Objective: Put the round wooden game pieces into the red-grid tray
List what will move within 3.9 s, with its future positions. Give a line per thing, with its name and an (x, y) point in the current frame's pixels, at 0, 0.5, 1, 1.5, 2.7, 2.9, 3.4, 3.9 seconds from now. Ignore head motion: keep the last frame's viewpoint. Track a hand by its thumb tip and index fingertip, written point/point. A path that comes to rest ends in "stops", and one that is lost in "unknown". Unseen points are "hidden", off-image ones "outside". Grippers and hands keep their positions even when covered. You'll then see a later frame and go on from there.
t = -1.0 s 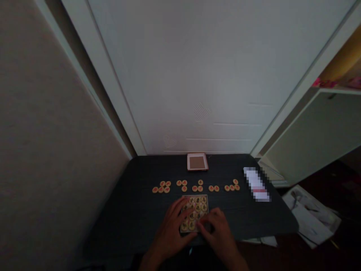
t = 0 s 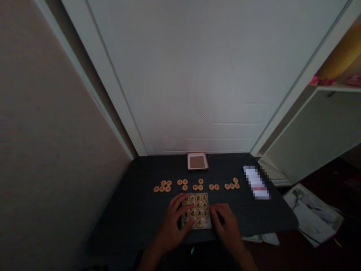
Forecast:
round wooden piece with dark character: (201, 181) (201, 181) (201, 181) (201, 181) (199, 178) (201, 193) (204, 204) (204, 205)
left hand: (191, 219)/(195, 207) (193, 219)/(202, 209) (194, 218)/(202, 202) (196, 190)/(202, 184) (201, 183)/(202, 178) (203, 196)/(202, 190) (205, 209)/(206, 200) (204, 209)/(207, 200)
right hand: (213, 212)/(209, 210) (211, 209)/(209, 204) (210, 210)/(209, 204) (213, 207)/(210, 204) (215, 206)/(212, 203) (216, 204)/(213, 201) (205, 204)/(204, 201) (207, 205)/(204, 204)

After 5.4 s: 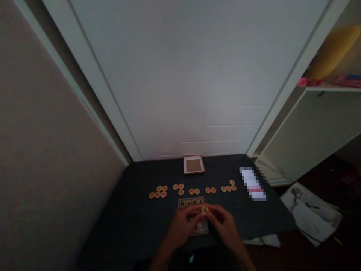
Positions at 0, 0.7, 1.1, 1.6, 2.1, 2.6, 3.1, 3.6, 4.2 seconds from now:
round wooden piece with dark character: (205, 210) (202, 213) (202, 211) (202, 213) (203, 215) (201, 213) (199, 213) (200, 218) (203, 225)
left hand: (204, 214)/(207, 206) (199, 215)/(202, 212) (201, 218)/(203, 210) (203, 218)/(205, 210) (203, 220)/(205, 212) (201, 219)/(205, 210) (198, 218)/(201, 213) (201, 219)/(206, 217) (205, 229)/(206, 227)
right hand: (207, 214)/(204, 207) (205, 216)/(202, 212) (205, 214)/(202, 210) (205, 212)/(202, 210) (205, 212)/(203, 212) (206, 211)/(203, 212) (205, 210)/(203, 211) (213, 208)/(210, 211) (211, 211)/(208, 211)

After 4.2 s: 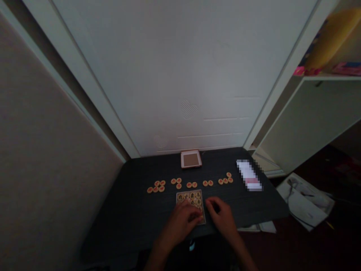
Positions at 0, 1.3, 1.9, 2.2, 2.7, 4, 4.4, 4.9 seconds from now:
left hand: (202, 220)/(202, 218) (200, 215)/(202, 216) (179, 211)/(182, 204) (179, 213)/(183, 205) (178, 212)/(183, 201) (173, 214)/(177, 201) (174, 212)/(178, 199) (162, 194)/(163, 187)
right hand: (207, 203)/(205, 203) (207, 203)/(205, 204) (205, 207)/(202, 202) (204, 210)/(200, 202) (198, 205)/(194, 196) (204, 213)/(200, 202) (204, 209)/(201, 200) (207, 205)/(204, 205)

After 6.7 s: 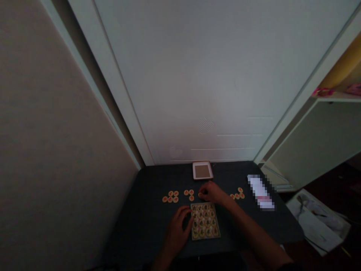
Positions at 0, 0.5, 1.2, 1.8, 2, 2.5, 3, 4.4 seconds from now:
round wooden piece with red character: (201, 195) (202, 190) (221, 211) (211, 216) (209, 217) (208, 215) (206, 216) (219, 209)
left hand: (192, 219)/(193, 213) (191, 219)/(193, 212) (190, 215)/(191, 212) (211, 219)/(212, 213) (210, 218)/(211, 214) (209, 218)/(210, 212) (209, 220)/(211, 214) (194, 216)/(195, 209)
right hand: (200, 195)/(199, 196) (202, 192)/(201, 191) (220, 214)/(217, 209) (211, 222)/(208, 212) (210, 224)/(206, 215) (210, 217)/(207, 214) (208, 216)/(206, 216) (220, 212)/(216, 206)

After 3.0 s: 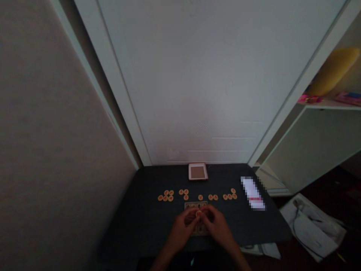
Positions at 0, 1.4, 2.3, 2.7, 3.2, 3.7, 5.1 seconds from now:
round wooden piece with red character: (199, 214) (211, 207) (209, 206) (201, 204) (190, 206) (192, 205) (188, 207)
left hand: (200, 217)/(203, 212) (187, 214)/(189, 208) (186, 215)/(188, 209) stops
right hand: (200, 213)/(199, 214) (211, 209)/(208, 205) (210, 209)/(207, 207) (201, 205)/(199, 204) (191, 205)/(188, 206) (192, 206)/(189, 205) (192, 210)/(188, 209)

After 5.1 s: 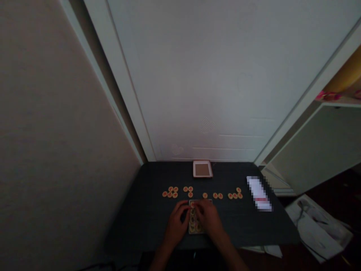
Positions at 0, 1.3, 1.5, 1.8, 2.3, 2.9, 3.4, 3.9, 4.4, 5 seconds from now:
round wooden piece with red character: (171, 189) (171, 189) (171, 189) (171, 189) (171, 189) (171, 189) (171, 188) (171, 185) (174, 180) (199, 202)
right hand: (196, 207)/(193, 206) (196, 210)/(191, 206) (196, 210)/(191, 206) (196, 209)/(192, 206) (199, 207)/(196, 206) (222, 208)/(219, 207) stops

